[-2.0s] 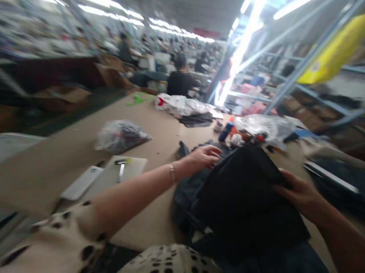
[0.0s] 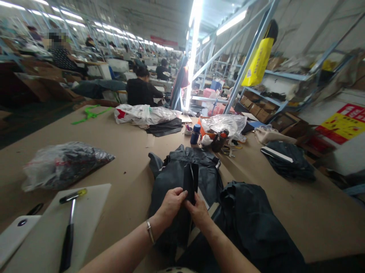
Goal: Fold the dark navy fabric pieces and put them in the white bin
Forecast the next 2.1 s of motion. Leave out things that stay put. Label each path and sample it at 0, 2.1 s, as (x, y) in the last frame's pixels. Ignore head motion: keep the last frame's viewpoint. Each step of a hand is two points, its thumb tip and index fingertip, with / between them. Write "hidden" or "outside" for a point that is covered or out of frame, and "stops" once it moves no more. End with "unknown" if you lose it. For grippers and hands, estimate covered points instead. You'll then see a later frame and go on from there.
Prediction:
dark navy fabric piece: (174, 193) (240, 191)
left hand: (190, 192)/(187, 197) (198, 196)/(200, 196)
right hand: (185, 200)/(184, 192) (260, 178)/(260, 178)

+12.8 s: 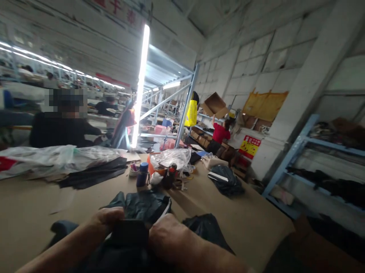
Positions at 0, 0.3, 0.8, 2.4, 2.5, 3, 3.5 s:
dark navy fabric piece: (128, 243) outside outside hidden outside stops
right hand: (149, 235)/(152, 241) (146, 238)/(144, 237) outside unknown

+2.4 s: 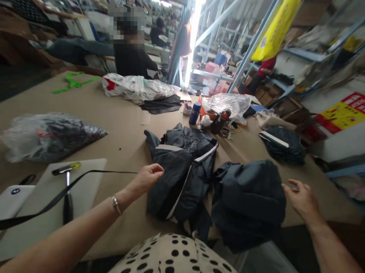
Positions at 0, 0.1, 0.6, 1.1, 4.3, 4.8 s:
dark navy fabric piece: (170, 186) (170, 186) (170, 177) (168, 163) (214, 178) (265, 181)
left hand: (165, 173)/(164, 174) (172, 182)/(172, 184) (177, 190)/(180, 187) (168, 182)/(174, 182) unknown

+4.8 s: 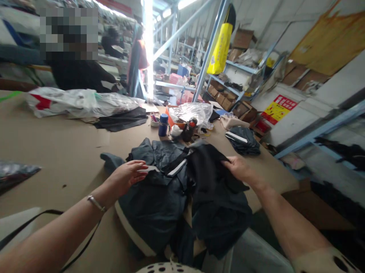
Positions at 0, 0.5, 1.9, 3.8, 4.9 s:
dark navy fabric piece: (217, 193) hidden (230, 181) (230, 181) hidden
dark navy fabric piece: (157, 201) (157, 201) (171, 191) (112, 226) (215, 207)
left hand: (148, 165)/(146, 161) (156, 169)/(154, 170) (164, 161)/(166, 155) unknown

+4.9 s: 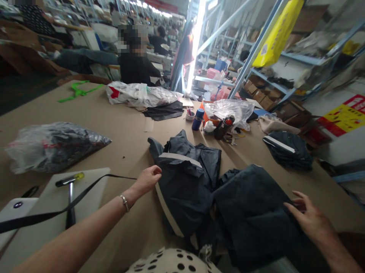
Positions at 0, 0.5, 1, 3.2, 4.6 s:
dark navy fabric piece: (257, 216) (249, 219) stops
dark navy fabric piece: (182, 201) (184, 198) (201, 185) (200, 206) (183, 179)
left hand: (162, 175)/(162, 173) (167, 193)/(165, 193) (187, 204)/(184, 204) (217, 178)/(219, 176) (180, 166)/(176, 159)
right hand: (284, 201)/(287, 194) (159, 235)/(158, 240) (209, 170)/(207, 170) (231, 185)/(231, 180) (196, 162)/(202, 165)

